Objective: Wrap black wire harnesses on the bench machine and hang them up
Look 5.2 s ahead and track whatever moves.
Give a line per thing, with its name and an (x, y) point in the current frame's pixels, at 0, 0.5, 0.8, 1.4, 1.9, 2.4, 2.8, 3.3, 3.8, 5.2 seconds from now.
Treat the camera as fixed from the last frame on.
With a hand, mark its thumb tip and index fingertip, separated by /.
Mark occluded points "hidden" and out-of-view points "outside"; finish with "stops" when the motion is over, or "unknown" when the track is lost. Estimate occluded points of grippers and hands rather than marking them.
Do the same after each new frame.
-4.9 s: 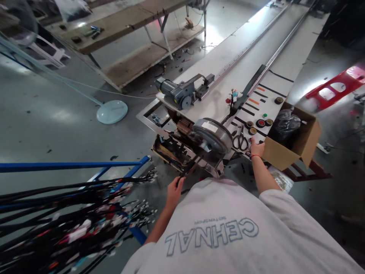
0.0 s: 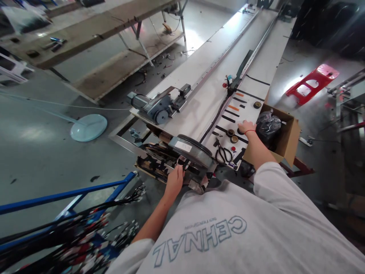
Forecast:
black wire harness with connectors: (184, 165) (179, 178) (183, 170) (178, 163) (179, 159) (179, 160) (180, 160) (180, 162) (184, 170) (187, 166)
left hand: (181, 168)/(184, 170) (173, 186)/(178, 194) (180, 177)/(182, 180) (172, 163)/(175, 168) (175, 165)/(173, 164) (176, 164)/(174, 164) (177, 165)/(176, 164) (182, 169)/(182, 166) (181, 188)/(181, 189) (182, 175)/(183, 178)
right hand: (239, 124)/(244, 125) (240, 126)/(244, 124) (231, 127)/(231, 120) (181, 162)/(181, 163) (184, 163)/(185, 160) (185, 166)/(185, 166) (185, 164)/(187, 165) (178, 165)/(173, 161) unknown

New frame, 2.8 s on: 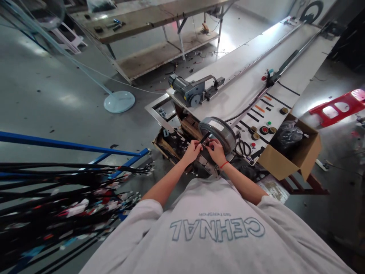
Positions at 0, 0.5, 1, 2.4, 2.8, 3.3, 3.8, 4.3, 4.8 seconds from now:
black wire harness with connectors: (204, 142) (203, 143) (201, 154) (206, 150) (204, 153) (205, 146) (206, 144) (229, 124) (224, 128)
left hand: (201, 145)/(199, 144) (203, 150)/(204, 148) (196, 168)/(195, 170) (201, 156)/(201, 160) (191, 168)/(190, 172) (193, 159)/(193, 164) (197, 155)/(199, 160) (201, 155)/(201, 161) (196, 168)/(193, 172)
right hand: (207, 146)/(209, 147) (202, 145)/(199, 140) unknown

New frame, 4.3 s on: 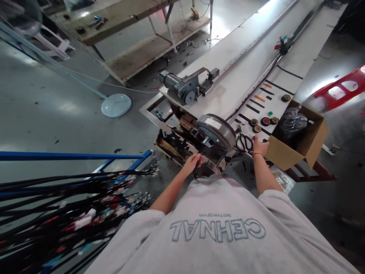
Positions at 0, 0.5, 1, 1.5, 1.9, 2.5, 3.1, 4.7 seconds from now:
black wire harness with connectors: (227, 119) (223, 123) (225, 121) (231, 114) (232, 112) (234, 108) (236, 108) (246, 101)
left hand: (201, 154)/(202, 160) (198, 167)/(195, 170) (191, 167)/(192, 169) (200, 154)/(199, 155) (197, 158)/(194, 163) (191, 164)/(191, 167) (199, 160)/(196, 162) (205, 141)/(204, 147)
right hand: (255, 135)/(263, 142) (254, 137)/(263, 142) (254, 137)/(264, 140) (254, 136)/(264, 140) (255, 136)/(264, 140) (255, 136)/(263, 140) (255, 136)/(263, 140) (217, 116)/(213, 125)

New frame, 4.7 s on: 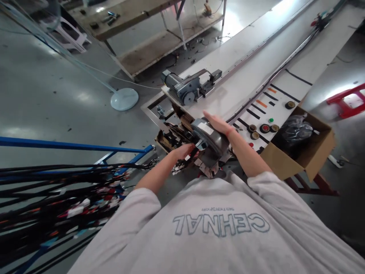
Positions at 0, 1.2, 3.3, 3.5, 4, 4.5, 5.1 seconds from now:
black wire harness with connectors: (245, 107) (235, 105) (186, 175) (184, 184) (181, 180) outside hidden
left hand: (200, 144)/(199, 150) (193, 140)/(190, 144) (177, 173)/(184, 187) (192, 166)/(192, 179) (188, 156)/(194, 166) unknown
right hand: (213, 121)/(209, 129) (239, 154)/(242, 158) (166, 197)/(171, 206) (193, 151)/(192, 160) unknown

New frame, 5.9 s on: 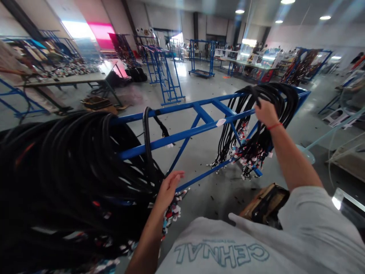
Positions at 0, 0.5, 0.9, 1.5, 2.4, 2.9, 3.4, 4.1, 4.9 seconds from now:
black wire harness with connectors: (231, 136) (206, 156) (208, 173) (255, 245) (334, 243) (285, 224) (316, 259) outside (323, 272)
left hand: (180, 174)/(184, 173) (208, 158)/(216, 157) (210, 139)/(209, 145) (247, 211)/(237, 219) (346, 254)/(329, 250) (286, 222)/(267, 214) outside outside outside

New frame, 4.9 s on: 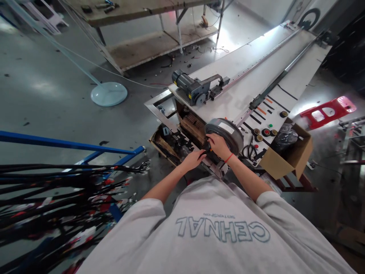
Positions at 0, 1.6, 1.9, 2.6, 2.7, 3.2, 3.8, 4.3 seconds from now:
black wire harness with connectors: (202, 152) (214, 146) (209, 144) (207, 145) (209, 147) (206, 155) (196, 166) (187, 177)
grey sliding clamp carriage: (268, 91) (268, 91) (256, 103) (235, 123) (234, 123) (246, 114) stops
left hand: (206, 155)/(207, 153) (218, 144)/(220, 143) (214, 140)/(216, 139) (215, 141)/(217, 139) (217, 144)/(219, 141) (211, 152)/(205, 145) (196, 173)/(193, 174) (185, 186)/(183, 190)
right hand: (210, 142)/(204, 137) (241, 124)/(232, 131) unknown

